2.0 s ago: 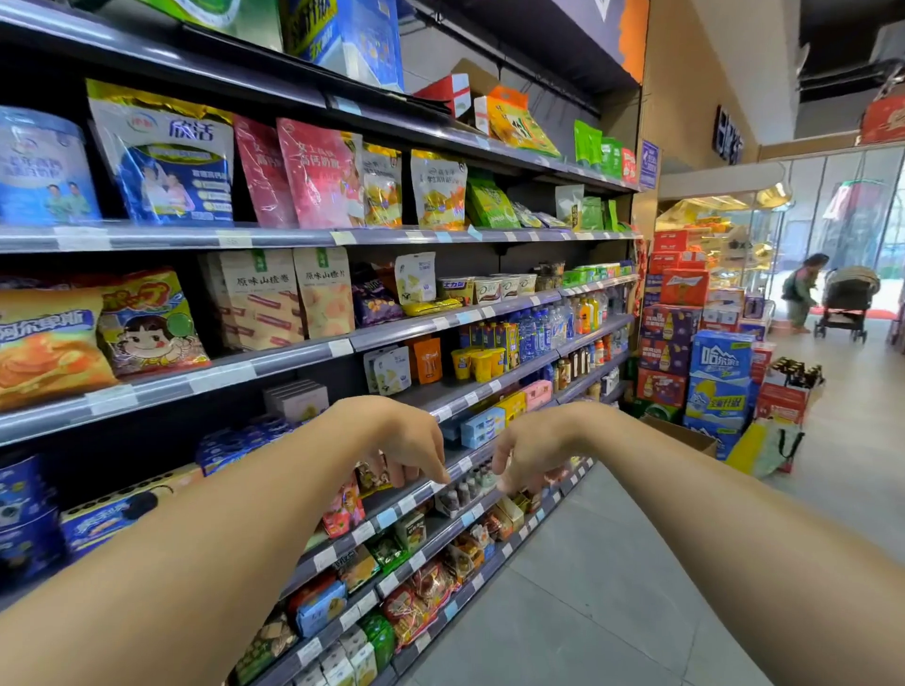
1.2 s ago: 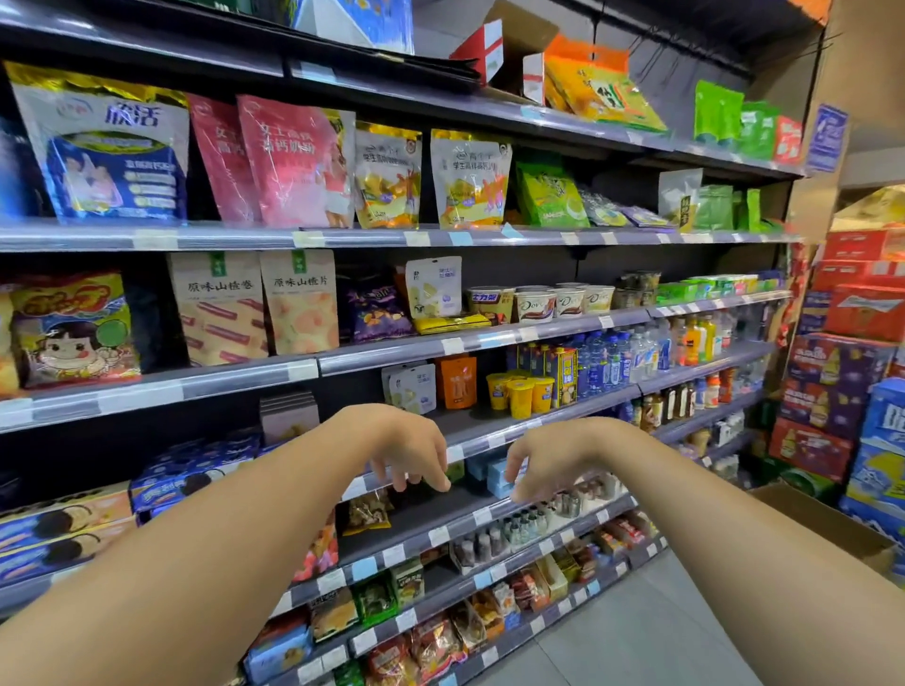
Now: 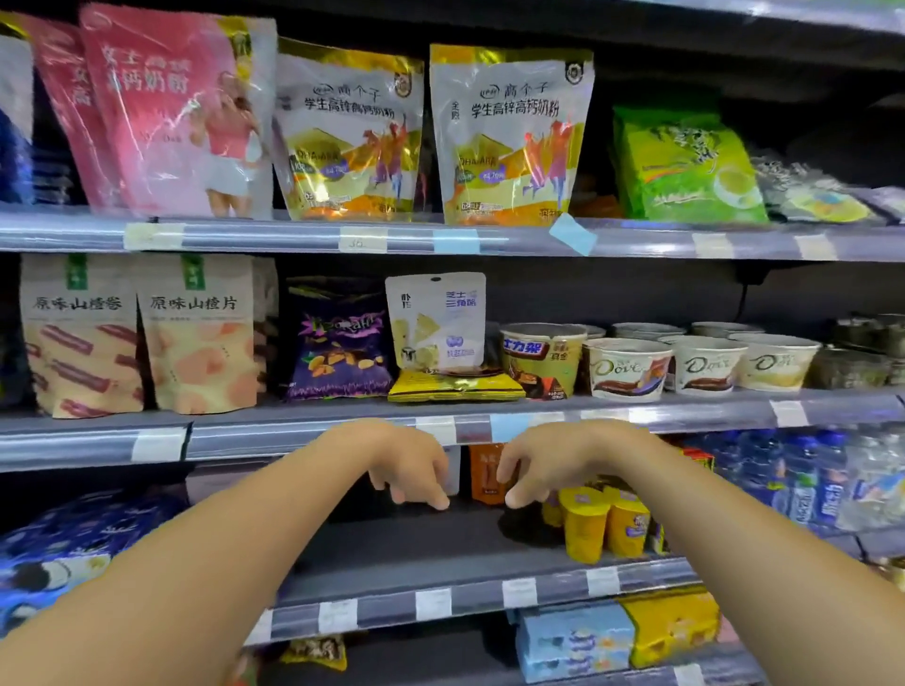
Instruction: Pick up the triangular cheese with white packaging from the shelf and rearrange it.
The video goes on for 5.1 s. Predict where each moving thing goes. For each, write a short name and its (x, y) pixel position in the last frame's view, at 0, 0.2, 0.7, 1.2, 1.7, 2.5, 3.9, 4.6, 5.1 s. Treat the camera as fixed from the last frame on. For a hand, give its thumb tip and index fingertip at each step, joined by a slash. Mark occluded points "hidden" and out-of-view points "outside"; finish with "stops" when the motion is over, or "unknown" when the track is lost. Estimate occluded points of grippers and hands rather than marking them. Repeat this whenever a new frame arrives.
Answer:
white triangle cheese pouch: (437, 322) (437, 322) (437, 322) (450, 322) (371, 328) (335, 344) (425, 574) (391, 598) (400, 519)
orange plum strip pouch: hidden hidden hidden hidden (447, 318) (425, 324) (626, 502) (535, 592) (507, 512)
left hand: (449, 499)/(447, 487) (459, 418)/(447, 414) (435, 340)/(382, 310) (446, 348)/(428, 330) (369, 346)/(360, 334) (330, 365)/(328, 350) (396, 596)/(393, 567) (383, 627)/(370, 596) (390, 536)/(377, 514)
right hand: (500, 496)/(494, 477) (524, 453)/(512, 439) (504, 396)/(495, 382) (485, 357)/(486, 341) (481, 356)/(486, 329) (428, 317)/(450, 319) (629, 534)/(610, 497) (542, 626)/(542, 597) (503, 532)/(518, 513)

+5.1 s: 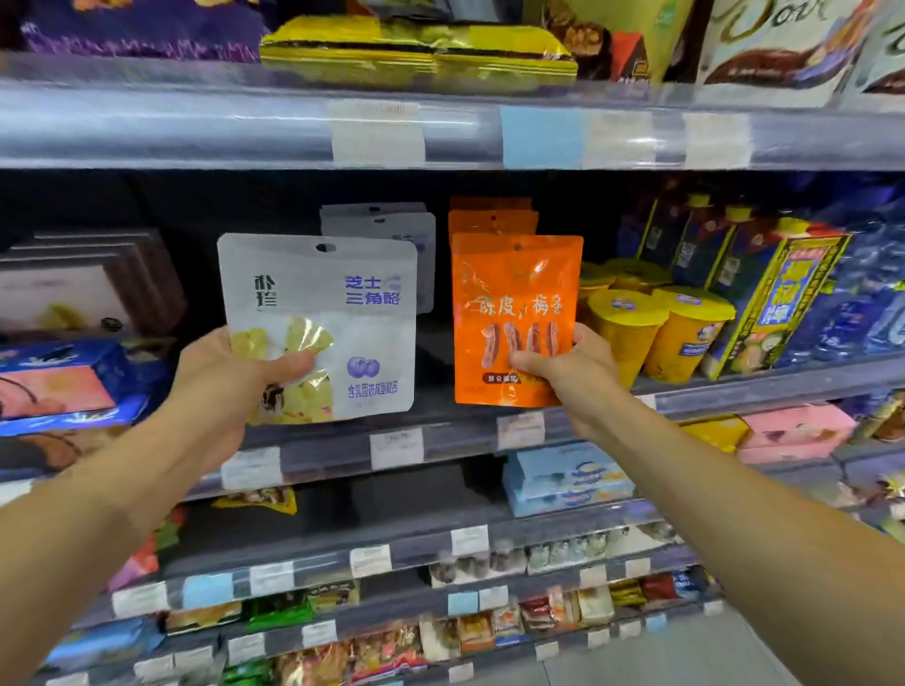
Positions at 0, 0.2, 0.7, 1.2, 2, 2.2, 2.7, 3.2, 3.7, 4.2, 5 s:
white triangle cheese pouch: (321, 328) (328, 315) (356, 296) (354, 298) (370, 287) (380, 282) (389, 285) (388, 293) stops
orange plum strip pouch: (515, 320) (504, 293) (496, 283) stops
left hand: (315, 359)/(294, 327) (317, 346)/(297, 318) (342, 327)/(324, 297) (341, 329)/(325, 299) (360, 317)/(341, 298) (373, 315)/(359, 291) (380, 324)/(368, 297) (362, 332)/(326, 311) (351, 423)/(333, 425) (300, 287)/(309, 258) outside
right hand: (504, 352)/(528, 325) (492, 319)/(518, 296) (493, 308)/(515, 293) (491, 318)/(518, 299) (469, 386)/(475, 364) (474, 388)/(475, 373) (474, 391)/(475, 377) (473, 388)/(474, 375) (481, 383)/(481, 353) (473, 256)/(489, 229) outside

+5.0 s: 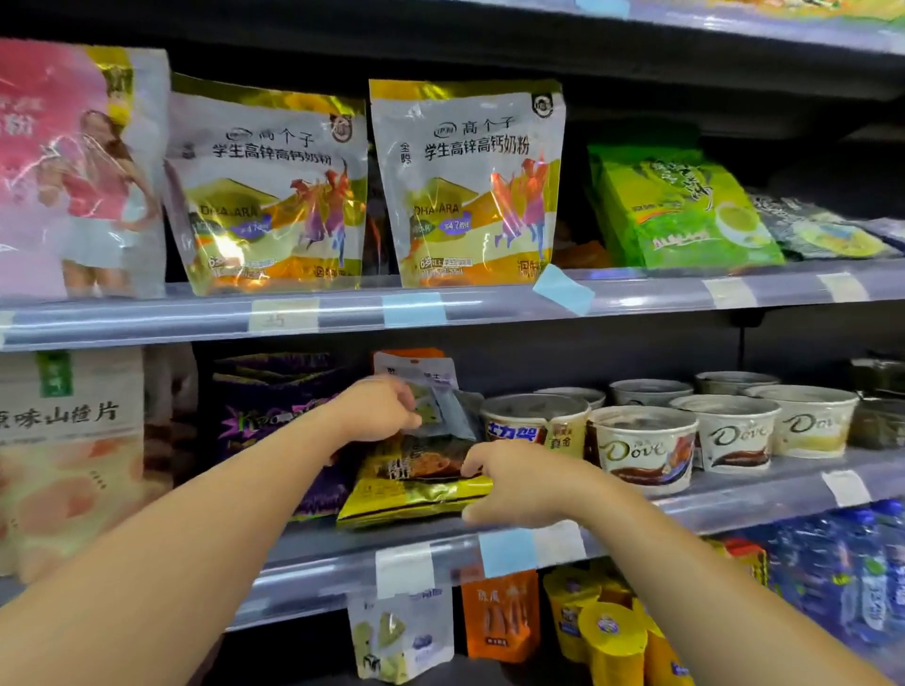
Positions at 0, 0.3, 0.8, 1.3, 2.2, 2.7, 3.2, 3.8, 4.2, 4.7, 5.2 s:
white triangle cheese pouch: (448, 414) (448, 414) (460, 409) (439, 386) (293, 425) (290, 425) (258, 429) (205, 618) outside outside outside
white triangle cheese pouch: (421, 376) (421, 376) (421, 376) (420, 382) (417, 391) (415, 381) (411, 376) (449, 548) outside outside (398, 646)
left hand: (424, 417)/(418, 412) (479, 383)/(459, 379) (481, 396)/(473, 397) (429, 400)/(412, 385) (294, 452)/(278, 435) (292, 454)/(276, 434) (264, 456)/(242, 438) outside/(197, 629) outside outside outside
right hand: (461, 507)/(455, 462) (452, 482)/(452, 454) (462, 474)/(461, 448) (458, 448)/(462, 437) (402, 386)/(443, 386) (399, 398)/(440, 391) (430, 374)/(438, 352) (490, 582)/(484, 541) outside outside (427, 649)/(424, 640)

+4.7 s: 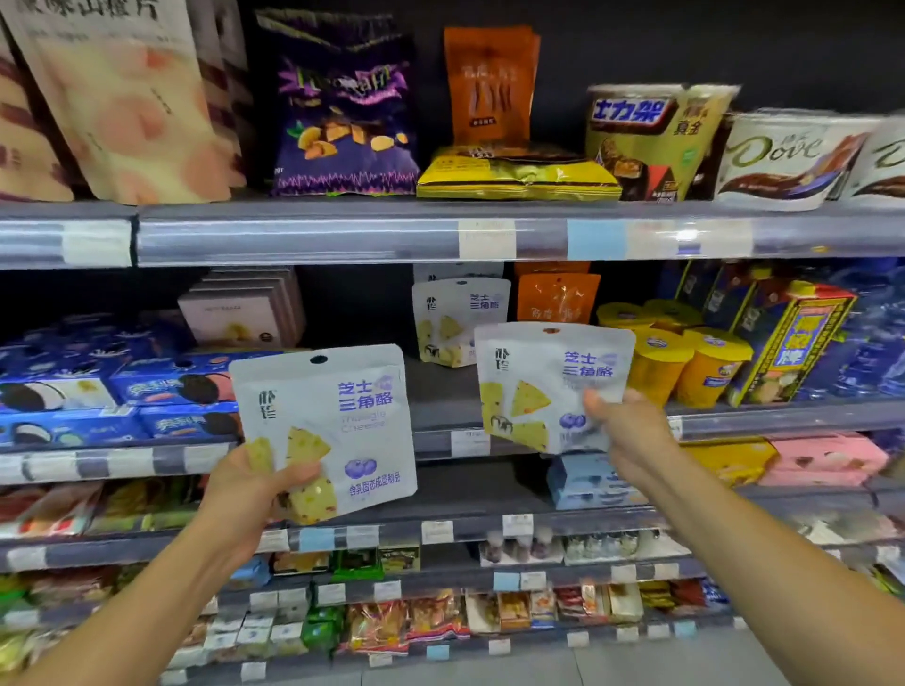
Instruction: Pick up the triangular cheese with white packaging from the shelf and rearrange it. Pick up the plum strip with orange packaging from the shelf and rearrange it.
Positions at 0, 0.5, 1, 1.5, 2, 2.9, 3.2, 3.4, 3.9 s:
white triangle cheese pouch: (327, 433) (325, 408) (346, 393) (375, 383) (446, 360) (469, 365) (467, 364) (466, 373) (466, 373)
white triangle cheese pouch: (552, 388) (458, 339) (460, 340) (469, 338) (462, 304) stops
left hand: (318, 469)/(309, 447) (332, 435)/(326, 418) (353, 421)/(346, 398) (381, 411)/(373, 386) (443, 387)/(433, 367) (427, 434)/(413, 395) (425, 435)/(412, 395) (415, 436)/(400, 392) (411, 343)/(406, 311)
right hand: (579, 394)/(578, 384) (481, 348)/(479, 342) (485, 359)/(487, 345) (498, 362)/(503, 350) (484, 390)/(481, 373) (500, 388)/(501, 378) (500, 390)/(506, 375) (516, 399)/(528, 372) (505, 325)/(506, 284)

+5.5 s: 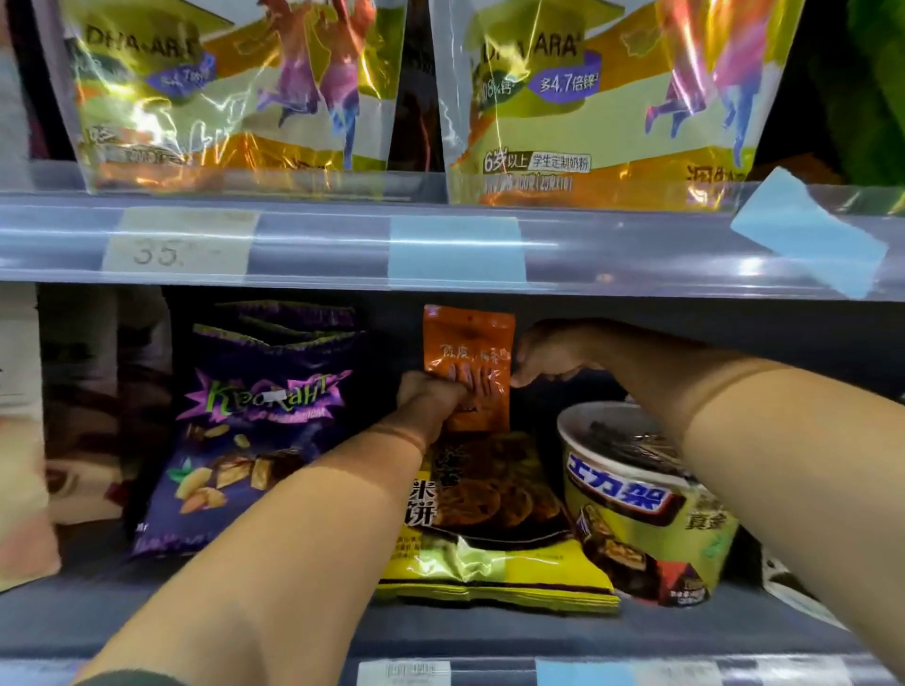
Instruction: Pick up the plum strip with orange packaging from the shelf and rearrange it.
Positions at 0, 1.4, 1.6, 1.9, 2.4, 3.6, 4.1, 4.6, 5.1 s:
orange plum strip pouch: (468, 368) (329, 381) (306, 385) (288, 385) (273, 379) outside outside outside outside
orange plum strip pouch: hidden hidden (464, 366) (450, 367) (439, 336) outside outside outside outside
left hand: (483, 400)/(452, 385) (326, 444)/(307, 387) (303, 447)/(292, 388) (285, 431)/(275, 371) (264, 438)/(255, 368) outside outside outside outside

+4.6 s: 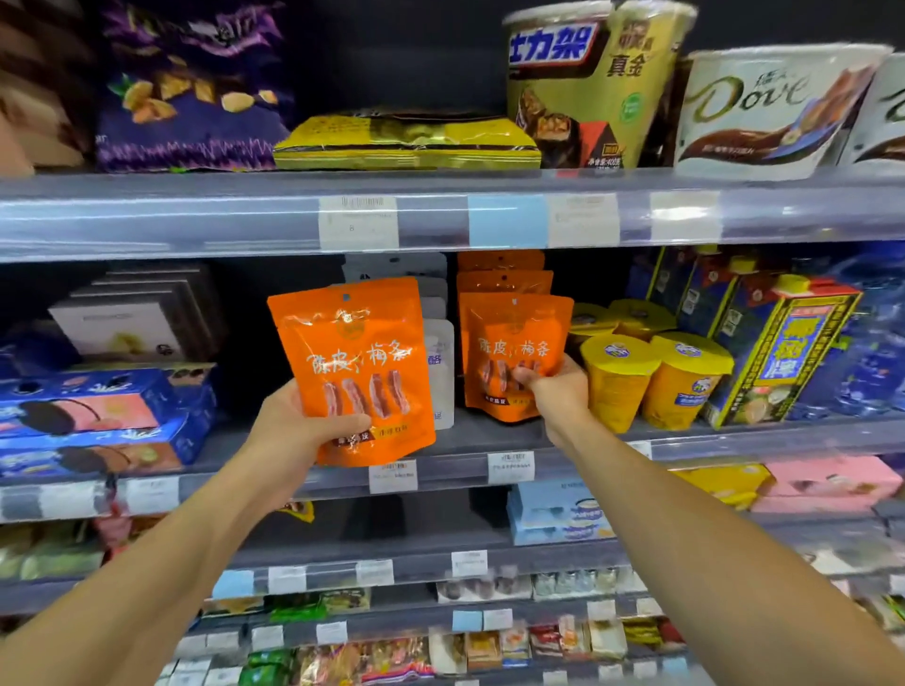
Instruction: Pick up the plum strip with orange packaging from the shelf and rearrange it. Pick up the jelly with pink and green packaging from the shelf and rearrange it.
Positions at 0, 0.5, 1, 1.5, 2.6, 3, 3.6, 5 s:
orange plum strip pouch: (355, 372) (368, 375) (363, 379) (377, 381) (529, 375) (515, 372) stops
orange plum strip pouch: (513, 355) (505, 354) (503, 344) (505, 342) (509, 295) stops
left hand: (372, 421)/(355, 376) (378, 423)/(365, 381) (371, 427)/(361, 381) (384, 430)/(373, 382) (527, 408)/(505, 373) (513, 406)/(481, 369) (510, 417)/(476, 387) outside
right hand: (509, 368)/(530, 351) (503, 391)/(520, 360) (508, 378)/(527, 355) (508, 380)/(537, 357) (560, 497)/(569, 434) (558, 500)/(567, 436) (554, 498)/(567, 435) outside

